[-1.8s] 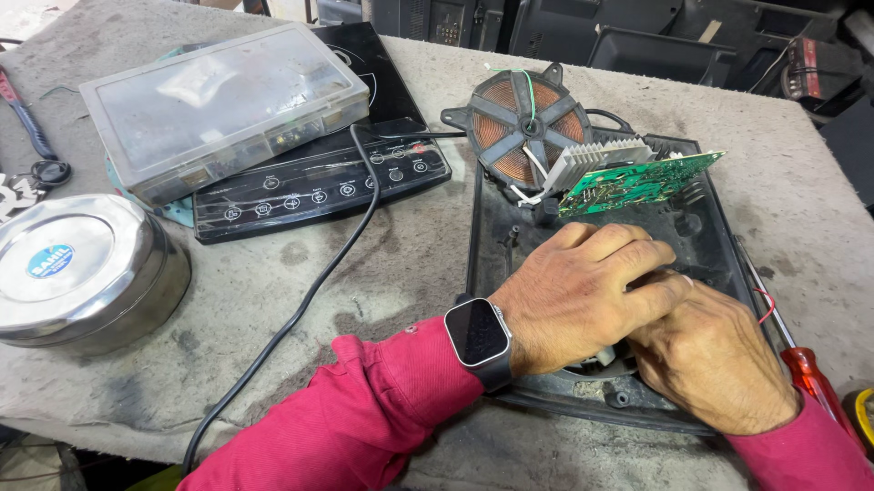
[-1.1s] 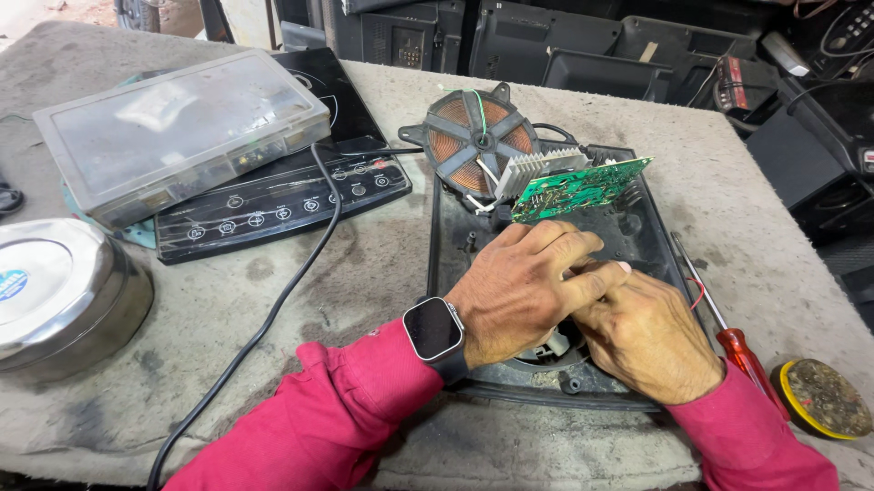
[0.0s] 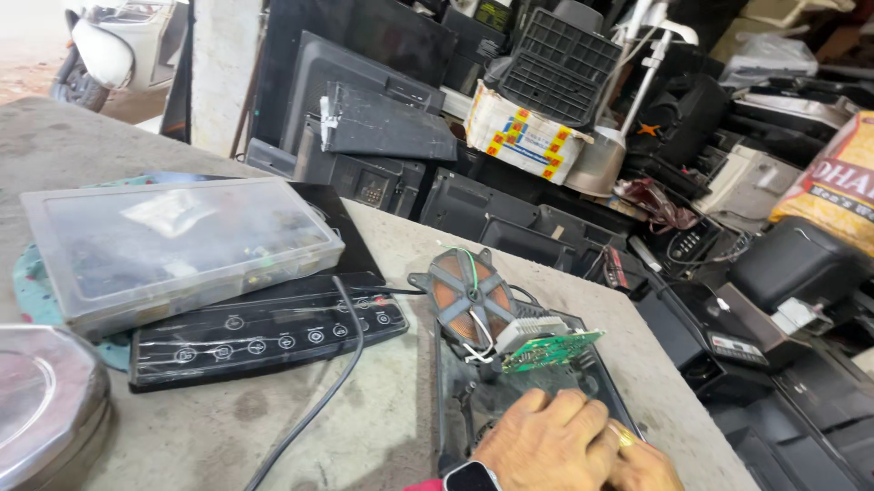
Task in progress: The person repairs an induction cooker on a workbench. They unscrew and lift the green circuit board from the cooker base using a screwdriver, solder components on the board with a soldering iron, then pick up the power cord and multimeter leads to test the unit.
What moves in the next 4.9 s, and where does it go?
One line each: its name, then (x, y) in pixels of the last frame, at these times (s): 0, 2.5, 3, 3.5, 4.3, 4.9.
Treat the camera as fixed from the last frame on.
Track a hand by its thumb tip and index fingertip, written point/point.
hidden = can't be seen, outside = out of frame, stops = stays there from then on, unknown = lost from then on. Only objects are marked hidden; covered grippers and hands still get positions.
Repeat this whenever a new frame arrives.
green circuit board with heatsink: (546, 348) (546, 348) (546, 348) (546, 348) (532, 317) (591, 280)
right hand: (602, 465)/(592, 444) outside outside outside (664, 374)/(661, 362) (615, 341)/(617, 339)

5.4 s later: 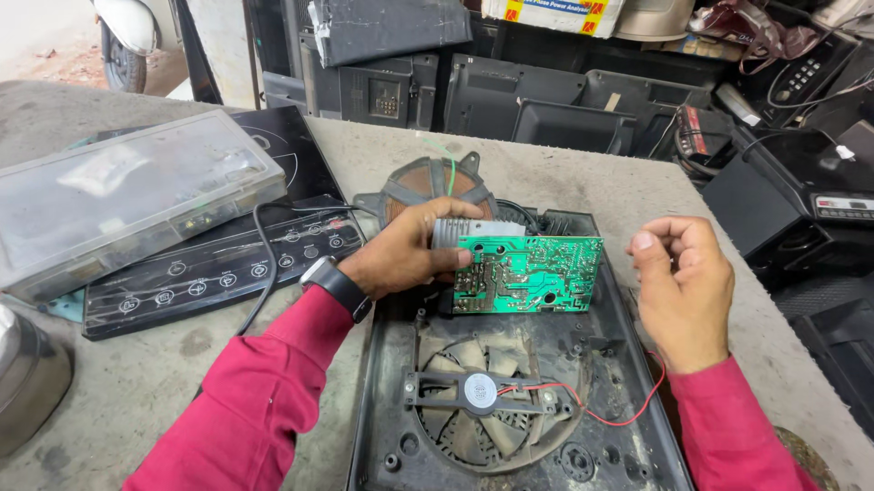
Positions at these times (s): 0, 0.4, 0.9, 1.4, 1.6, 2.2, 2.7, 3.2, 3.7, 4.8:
green circuit board with heatsink: (522, 270) (521, 264) (522, 265) (524, 267) (522, 267) (526, 271) (524, 291) (536, 299) (542, 303) (546, 305)
left hand: (469, 255)/(480, 219) (474, 249)/(489, 217) (478, 253)/(490, 220) (474, 223)/(484, 218) (470, 226)/(475, 196) (475, 230)/(484, 224) (487, 318)/(524, 269) (483, 346)/(532, 290) (483, 345)/(529, 298) (485, 344)/(527, 227)
right hand: (640, 236)/(646, 232) (570, 281)/(572, 271) (561, 285)/(559, 268) (627, 271)/(627, 257) (635, 293)/(634, 281) (639, 299)/(647, 290) (568, 307)/(574, 284) (531, 330)/(529, 305) (532, 337)/(531, 307) (530, 352)/(530, 312)

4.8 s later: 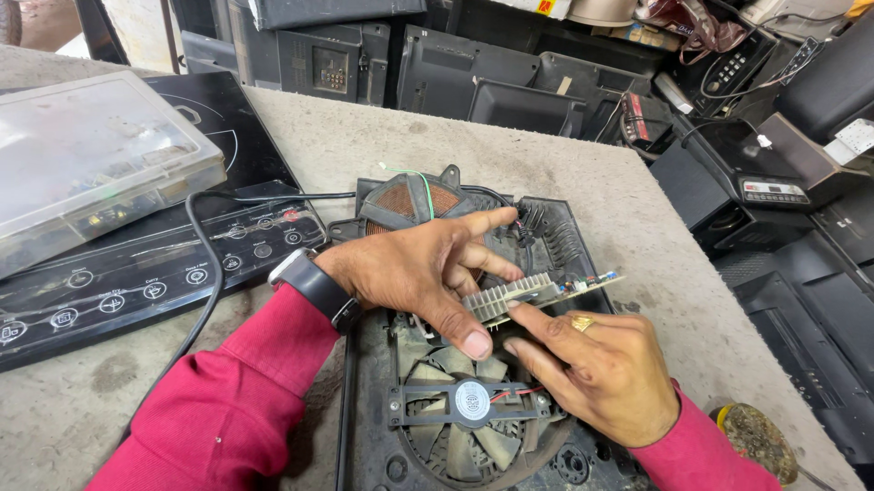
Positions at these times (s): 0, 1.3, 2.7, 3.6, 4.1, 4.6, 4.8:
green circuit board with heatsink: (533, 296) (533, 302) (528, 298) (520, 278) (502, 267) stops
left hand: (478, 346)/(506, 212) (478, 339)/(495, 203) (494, 348)/(500, 289) (476, 311)/(465, 289) (441, 262)/(441, 249) (447, 264)/(441, 242) (449, 261)/(441, 216)
right hand: (518, 347)/(519, 305) (517, 365)/(512, 314) (513, 327)/(509, 310) (513, 302)/(510, 275) (562, 288)/(568, 264) (532, 298)/(535, 274) (520, 307)/(523, 284)

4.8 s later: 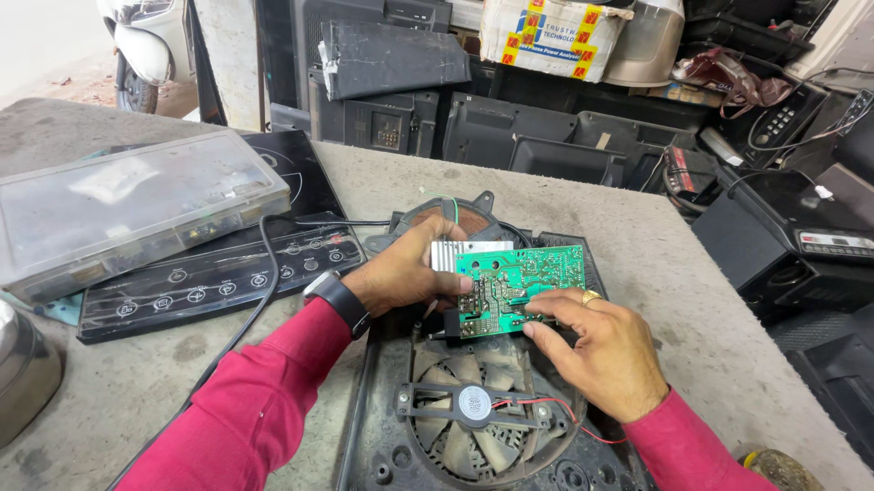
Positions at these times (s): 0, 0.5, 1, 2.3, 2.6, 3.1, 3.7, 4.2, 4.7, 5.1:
green circuit board with heatsink: (513, 288) (519, 300) (525, 304) (530, 310) (532, 313) (511, 309) (465, 301) (510, 307) (517, 305) (486, 304)
black cooker base with fan: (494, 371) (494, 371) (494, 371) (494, 371) (494, 371) (498, 398) (466, 392) (473, 391) stops
left hand: (469, 286)/(465, 247) (465, 289)/(468, 254) (476, 298)/(482, 258) (478, 303)/(488, 265) (476, 306)/(486, 267) (454, 298)/(464, 261) (411, 288)/(424, 254) (453, 295)/(463, 258) (463, 293)/(476, 255) (468, 291)/(480, 254)
right hand: (531, 328)/(535, 308) (560, 307)/(573, 279) (558, 304)/(580, 270) (760, 376)/(758, 370) outside/(722, 479) outside outside (629, 331)/(626, 326) (624, 295)/(621, 286) (495, 292)/(495, 282)

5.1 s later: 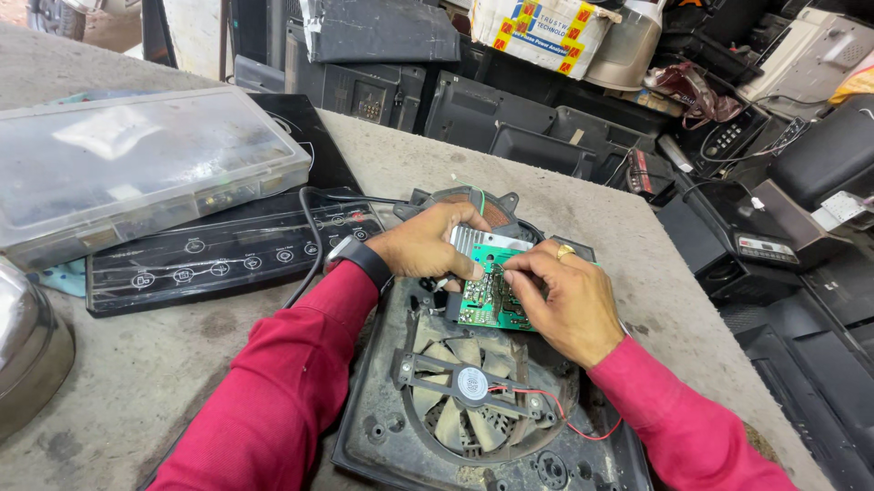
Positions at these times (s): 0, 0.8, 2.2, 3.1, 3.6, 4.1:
green circuit board with heatsink: (494, 286) (501, 286) (531, 301) (535, 299) (535, 300) (542, 304)
red-handled screwdriver: hidden hidden (657, 372) (589, 396) (587, 396) (580, 426)
left hand: (479, 273)/(490, 237) (485, 272)/(494, 230) (496, 277)/(496, 247) (498, 281)/(495, 249) (499, 282)/(496, 250) (501, 306)/(510, 246)
right hand: (514, 275)/(514, 266) (500, 259)/(502, 249) (656, 381)/(681, 385) (596, 445)/(621, 405) (595, 439)/(616, 395) (584, 475)/(608, 430)

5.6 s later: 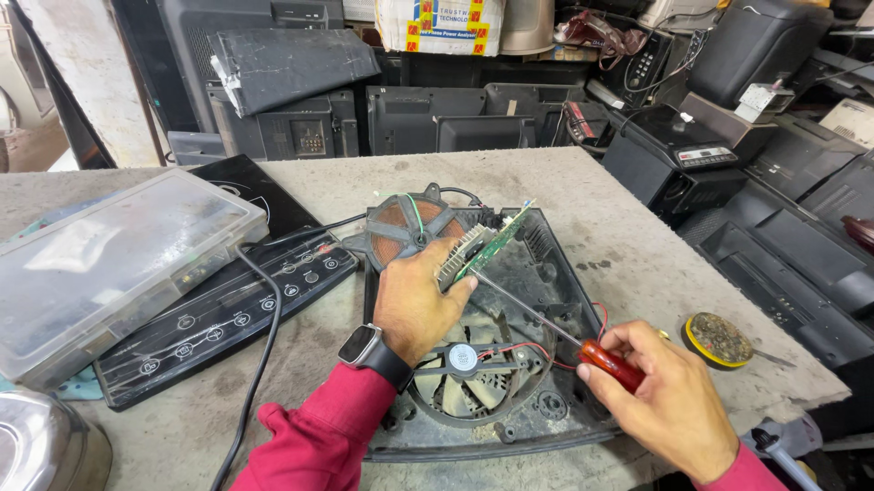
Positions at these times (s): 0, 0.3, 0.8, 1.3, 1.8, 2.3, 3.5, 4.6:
red-handled screwdriver: (564, 334) (567, 325) (575, 328) (569, 336) (555, 338) (563, 330) (556, 314) (554, 324)
left hand: (470, 280)/(457, 244) (467, 283)/(460, 238) (462, 243)/(463, 263) (462, 251)/(461, 261) (462, 256)/(459, 253) (463, 277)/(454, 255) (459, 269)/(447, 230) (457, 277)/(451, 244)
right hand: (586, 364)/(604, 343) (586, 346)/(599, 335) (590, 347)/(605, 329) (585, 365)/(605, 346) (576, 372)/(595, 347) (580, 356)/(601, 340) (592, 356)/(598, 321) (588, 349)/(584, 331)

